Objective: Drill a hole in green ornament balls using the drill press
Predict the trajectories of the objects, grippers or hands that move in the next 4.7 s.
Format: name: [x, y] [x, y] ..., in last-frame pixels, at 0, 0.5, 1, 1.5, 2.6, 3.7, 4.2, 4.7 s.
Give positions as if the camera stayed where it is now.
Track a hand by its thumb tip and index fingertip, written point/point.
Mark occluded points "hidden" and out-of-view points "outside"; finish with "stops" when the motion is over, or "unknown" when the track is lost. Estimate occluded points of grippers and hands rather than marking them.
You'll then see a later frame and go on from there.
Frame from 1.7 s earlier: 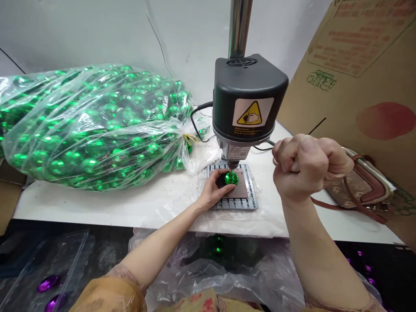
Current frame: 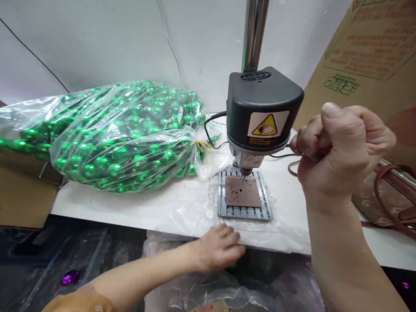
drill press feed lever: [292, 145] [291, 142] [294, 145] [297, 146] [297, 148] [288, 155] [292, 149] [292, 143]
green ornament ball: hidden hidden [225, 176] [239, 181] [243, 186] [243, 186] [243, 186] [238, 271]
left hand: [238, 254]/[242, 250] [211, 158]/[211, 154] [225, 174]/[223, 166] [242, 188]/[239, 172] [249, 193]/[240, 178] [250, 194]/[241, 178] [249, 193]/[240, 178] [242, 272]/[246, 250]
right hand: [322, 108]/[331, 148] [323, 110]/[330, 149] [326, 107]/[325, 149] [329, 107]/[330, 150] [328, 112]/[324, 154] [304, 168]/[320, 192] [315, 135]/[323, 170] [321, 105]/[328, 143]

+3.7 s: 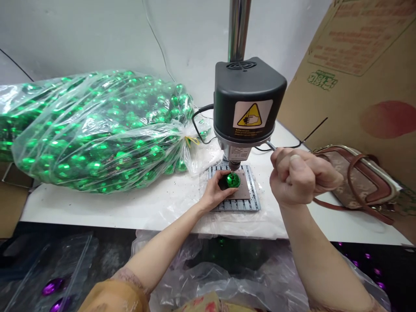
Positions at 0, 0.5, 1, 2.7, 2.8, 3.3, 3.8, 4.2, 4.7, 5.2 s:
drill press feed lever: [273, 148] [276, 141] [275, 135] [280, 135] stops
green ornament ball: [233, 180] [232, 181] [229, 262] hidden hidden hidden hidden hidden hidden hidden
green ornament ball: hidden hidden hidden hidden hidden [204, 173] [214, 178] [222, 177] [230, 179] [232, 180]
left hand: [239, 188]/[230, 173] [238, 187]/[229, 173] [232, 263]/[236, 242] [193, 165]/[195, 161] [194, 164]/[196, 158] [201, 165]/[205, 164] [212, 168]/[216, 167] [228, 183]/[222, 170] [236, 187]/[227, 172] [238, 187]/[231, 171]
right hand: [287, 160]/[301, 182] [297, 127]/[303, 161] [302, 97]/[308, 134] [306, 95]/[302, 138] [304, 96]/[302, 138] [308, 97]/[306, 139] [308, 98]/[307, 139] [315, 92]/[310, 138] [316, 95]/[308, 140] [316, 95]/[305, 140]

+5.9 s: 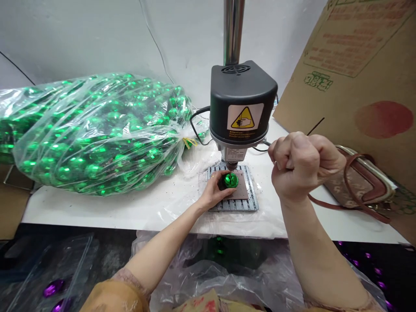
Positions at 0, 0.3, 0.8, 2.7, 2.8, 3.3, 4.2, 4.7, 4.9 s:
drill press feed lever: [270, 145] [270, 145] [270, 148] [270, 133] [270, 135] [271, 137] [273, 139] [271, 144] [270, 145]
green ornament ball: hidden hidden hidden hidden [194, 148] [213, 177] [231, 181] stops
left hand: [236, 189]/[230, 173] [236, 189]/[230, 173] [236, 189]/[230, 173] [201, 147]/[199, 144] [200, 149]/[198, 145] [218, 179]/[217, 167] [236, 188]/[229, 173] stops
right hand: [294, 134]/[300, 168] [290, 142]/[298, 173] [280, 161]/[295, 182] [292, 99]/[298, 138] [292, 100]/[297, 138] [298, 99]/[301, 138] [298, 100]/[300, 141] [294, 131]/[298, 165] [291, 142]/[298, 171]

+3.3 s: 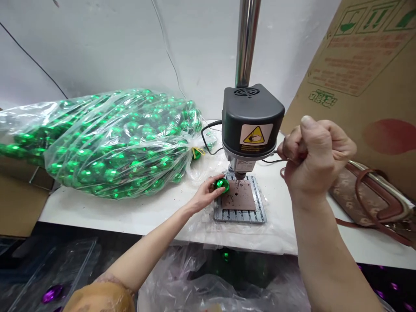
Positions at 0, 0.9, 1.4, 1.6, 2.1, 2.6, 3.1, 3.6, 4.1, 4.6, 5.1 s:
drill press feed lever: [280, 151] [281, 153] [280, 157] [279, 158] [278, 163] [279, 147] [281, 149] [278, 161] [276, 163] [279, 148] [279, 146]
green ornament ball: [222, 185] [239, 191] [239, 191] [239, 190] [239, 191] [238, 190] [239, 190] [239, 190] [239, 190] [243, 245] hidden
left hand: [226, 188]/[226, 176] [244, 198]/[237, 183] [245, 198]/[236, 183] [245, 198]/[236, 183] [245, 198]/[237, 183] [245, 198]/[236, 183] [245, 198]/[237, 183] [245, 198]/[237, 183] [245, 198]/[237, 183] [247, 260]/[251, 239] [201, 170]/[208, 167]
right hand: [303, 120]/[308, 153] [304, 121]/[307, 156] [301, 147]/[306, 178] [298, 156]/[307, 183] [289, 174]/[300, 194] [291, 103]/[306, 134] [296, 112]/[308, 145] [293, 168]/[303, 191] [286, 180]/[300, 199] [298, 109]/[308, 140] [299, 113]/[307, 145]

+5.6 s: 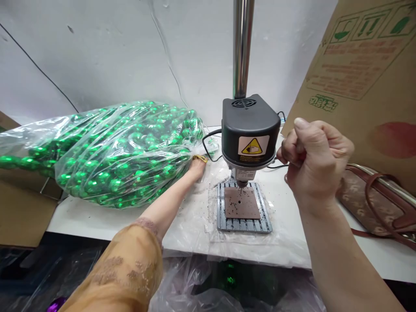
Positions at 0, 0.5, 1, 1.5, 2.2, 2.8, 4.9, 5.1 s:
drill press feed lever: [279, 156] [279, 157] [282, 159] [281, 160] [280, 167] [279, 171] [277, 149] [277, 150]
green ornament ball: [208, 175] [217, 189] [235, 193] [242, 198] [243, 198] [242, 198] hidden hidden
left hand: [213, 163]/[210, 160] [212, 182]/[217, 181] [237, 195]/[231, 183] [249, 204]/[239, 190] stops
right hand: [294, 121]/[303, 152] [297, 122]/[305, 154] [303, 117]/[308, 155] [304, 119]/[309, 156] [295, 169]/[307, 195] [287, 186]/[302, 206] [288, 117]/[298, 146] [288, 117]/[298, 147]

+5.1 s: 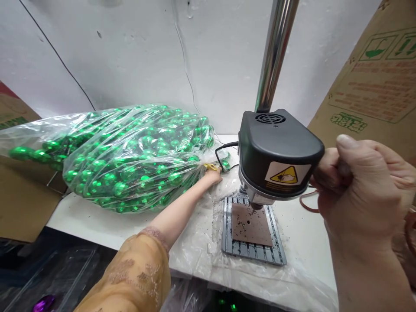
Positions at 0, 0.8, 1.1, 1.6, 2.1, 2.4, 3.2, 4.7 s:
drill press feed lever: [315, 178] [317, 179] [317, 181] [317, 184] [319, 186] [320, 186] [313, 199] [319, 192]
green ornament ball: hidden [220, 202] [218, 197] [240, 213] [250, 216] [253, 216] [253, 217] [260, 287]
left hand: [228, 172]/[225, 167] [222, 207]/[224, 194] [222, 205]/[225, 190] [247, 218]/[238, 200] [256, 225]/[249, 206] [261, 227]/[252, 206] [261, 228]/[250, 207] [275, 308]/[260, 269]
right hand: [333, 140]/[346, 179] [338, 141]/[350, 176] [342, 140]/[349, 176] [343, 140]/[350, 177] [349, 139]/[356, 176] [346, 138]/[358, 178] [343, 203]/[353, 237] [348, 153]/[363, 192]

